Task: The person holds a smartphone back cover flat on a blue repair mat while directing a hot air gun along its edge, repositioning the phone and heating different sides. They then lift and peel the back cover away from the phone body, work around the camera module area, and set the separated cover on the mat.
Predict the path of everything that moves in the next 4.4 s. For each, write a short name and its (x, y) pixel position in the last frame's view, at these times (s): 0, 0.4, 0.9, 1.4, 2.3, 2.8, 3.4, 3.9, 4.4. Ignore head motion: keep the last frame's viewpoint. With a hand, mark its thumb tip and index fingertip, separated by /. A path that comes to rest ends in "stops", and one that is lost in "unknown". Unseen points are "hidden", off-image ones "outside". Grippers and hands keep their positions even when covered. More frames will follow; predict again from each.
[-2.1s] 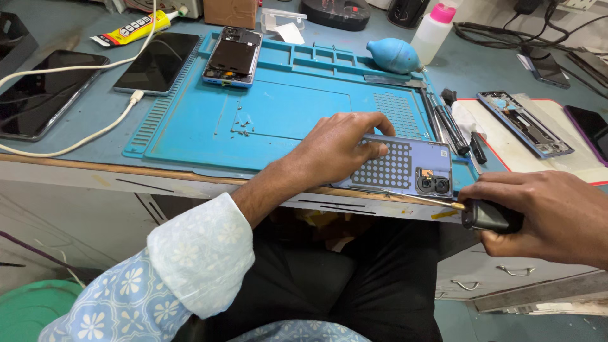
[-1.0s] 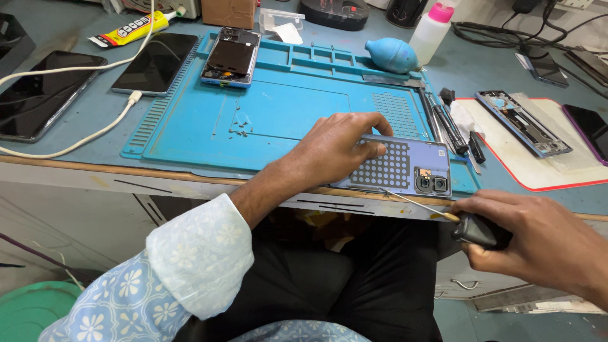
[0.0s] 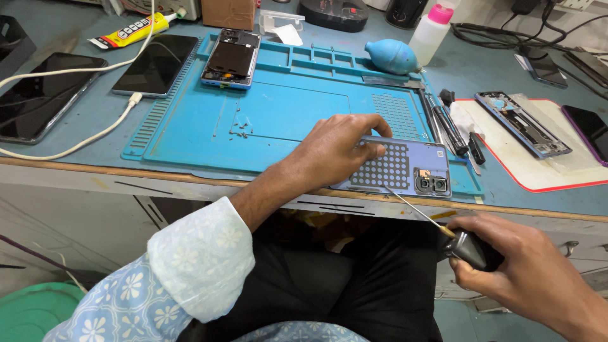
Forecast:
black electric glue remover tool with metal rod: (471, 250) (496, 248) (512, 231) (501, 229) stops
right hand: (454, 267)/(454, 226) (479, 261)/(477, 220) (498, 246)/(487, 204) (490, 247)/(480, 206) (479, 250)/(471, 207) stops

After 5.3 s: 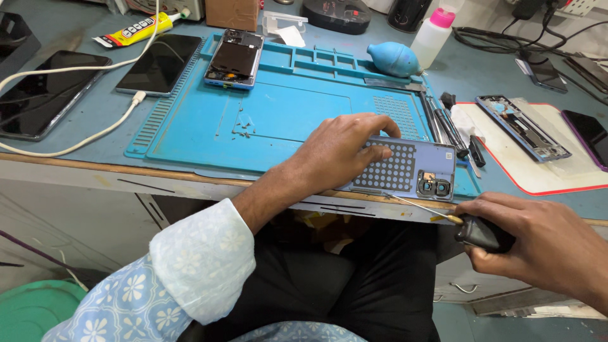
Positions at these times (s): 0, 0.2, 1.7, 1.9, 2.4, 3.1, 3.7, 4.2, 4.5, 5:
black electric glue remover tool with metal rod: (483, 234) (493, 236) (473, 227) (482, 227) (481, 226) (470, 224) (468, 223) (461, 223) (456, 223) (455, 222)
right hand: (470, 252)/(460, 209) (478, 253)/(467, 211) (463, 248)/(451, 205) (473, 247)/(460, 204) (471, 245)/(458, 202) (463, 248)/(444, 202) (460, 248)/(442, 201) (453, 248)/(436, 196) (446, 249)/(432, 195) (447, 250)/(430, 196)

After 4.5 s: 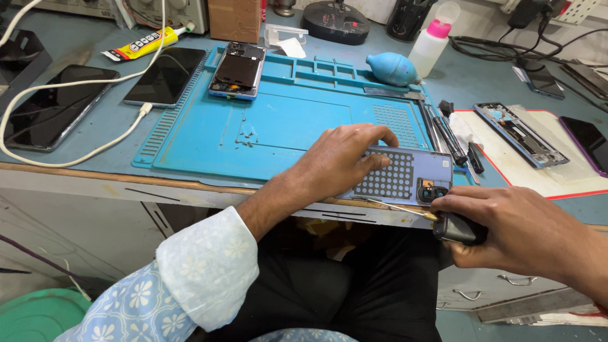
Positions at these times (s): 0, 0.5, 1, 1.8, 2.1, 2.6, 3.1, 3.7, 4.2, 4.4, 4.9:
black electric glue remover tool with metal rod: (458, 229) (457, 228) (455, 230) (451, 242) (433, 262) (469, 291) (482, 272) (480, 259) (478, 258) (476, 253) (476, 237)
left hand: (391, 162)/(391, 145) (391, 163)/(392, 146) (386, 163)/(391, 139) (350, 197)/(338, 195) (333, 203)/(328, 201) (268, 158)/(260, 153) (288, 152)/(281, 142) (342, 210)/(356, 149) (344, 207)/(352, 143) stops
right hand: (449, 256)/(433, 201) (449, 256)/(431, 202) (443, 252)/(428, 206) (435, 262)/(422, 211) (423, 295)/(418, 234) (446, 315)/(441, 263) (467, 290)/(453, 247) (467, 272)/(460, 241) (460, 272)/(456, 232) (460, 268)/(448, 218) (465, 257)/(451, 213)

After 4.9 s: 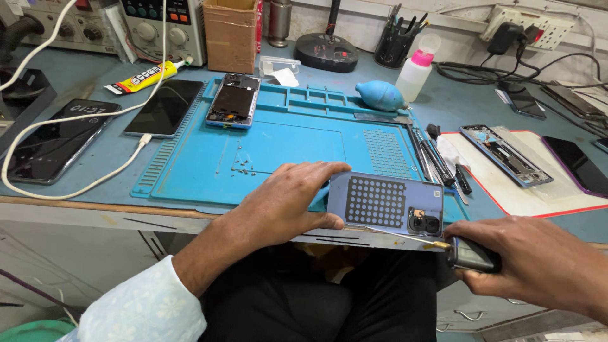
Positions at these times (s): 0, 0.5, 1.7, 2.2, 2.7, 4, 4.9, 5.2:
black electric glue remover tool with metal rod: (471, 256) (463, 257) (453, 259) (460, 256) (482, 258) (463, 272) (448, 289) (444, 289)
right hand: (462, 276)/(445, 232) (452, 279)/(443, 234) (442, 280)/(430, 235) (453, 279)/(441, 234) (470, 279)/(458, 236) (453, 290)/(441, 241) (435, 307)/(441, 264) (430, 309)/(439, 266)

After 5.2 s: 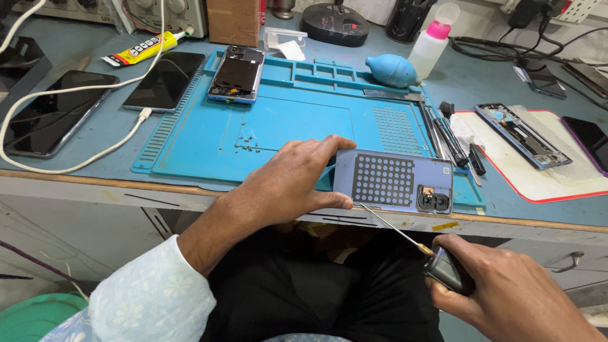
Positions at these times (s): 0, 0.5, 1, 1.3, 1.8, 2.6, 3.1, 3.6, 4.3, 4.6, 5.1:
black electric glue remover tool with metal rod: (448, 271) (488, 268) (493, 271) (504, 267) (490, 266) (475, 276) (467, 278) (462, 279) (459, 281) (454, 280) (469, 279)
left hand: (352, 211)/(348, 148) (334, 204)/(353, 145) (340, 221)/(351, 155) (341, 218)/(350, 151) (344, 220)/(349, 149) stops
right hand: (434, 290)/(445, 249) (467, 284)/(470, 241) (482, 291)/(479, 244) (485, 285)/(487, 238) (480, 285)/(474, 240) (465, 292)/(468, 252) (453, 293)/(460, 255) (451, 294)/(456, 257) (450, 298)/(455, 262) (441, 295)/(448, 255) (455, 292)/(461, 254)

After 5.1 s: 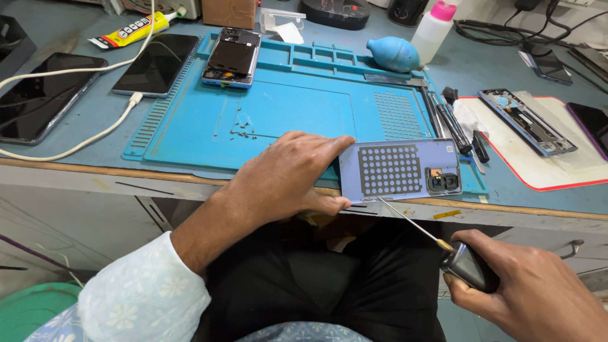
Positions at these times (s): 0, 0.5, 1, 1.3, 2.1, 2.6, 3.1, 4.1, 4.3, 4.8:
black electric glue remover tool with metal rod: (468, 267) (471, 266) (472, 265) (473, 263) (488, 258) (481, 258) (471, 261) (476, 269) (479, 258) (482, 253)
left hand: (346, 213)/(347, 139) (350, 214)/(349, 138) (349, 215)/(349, 138) (350, 214)/(349, 138) (348, 214)/(351, 139) (351, 211)/(351, 137) (369, 218)/(377, 146) (287, 144)/(285, 136) (292, 141)/(296, 136) (334, 170)/(334, 122)
right hand: (454, 280)/(460, 242) (455, 280)/(462, 239) (461, 281)/(463, 240) (462, 278)/(464, 236) (467, 274)/(472, 231) (463, 276)/(468, 230) (450, 277)/(452, 235) (456, 286)/(465, 244) (451, 268)/(464, 231) (452, 263)/(468, 230)

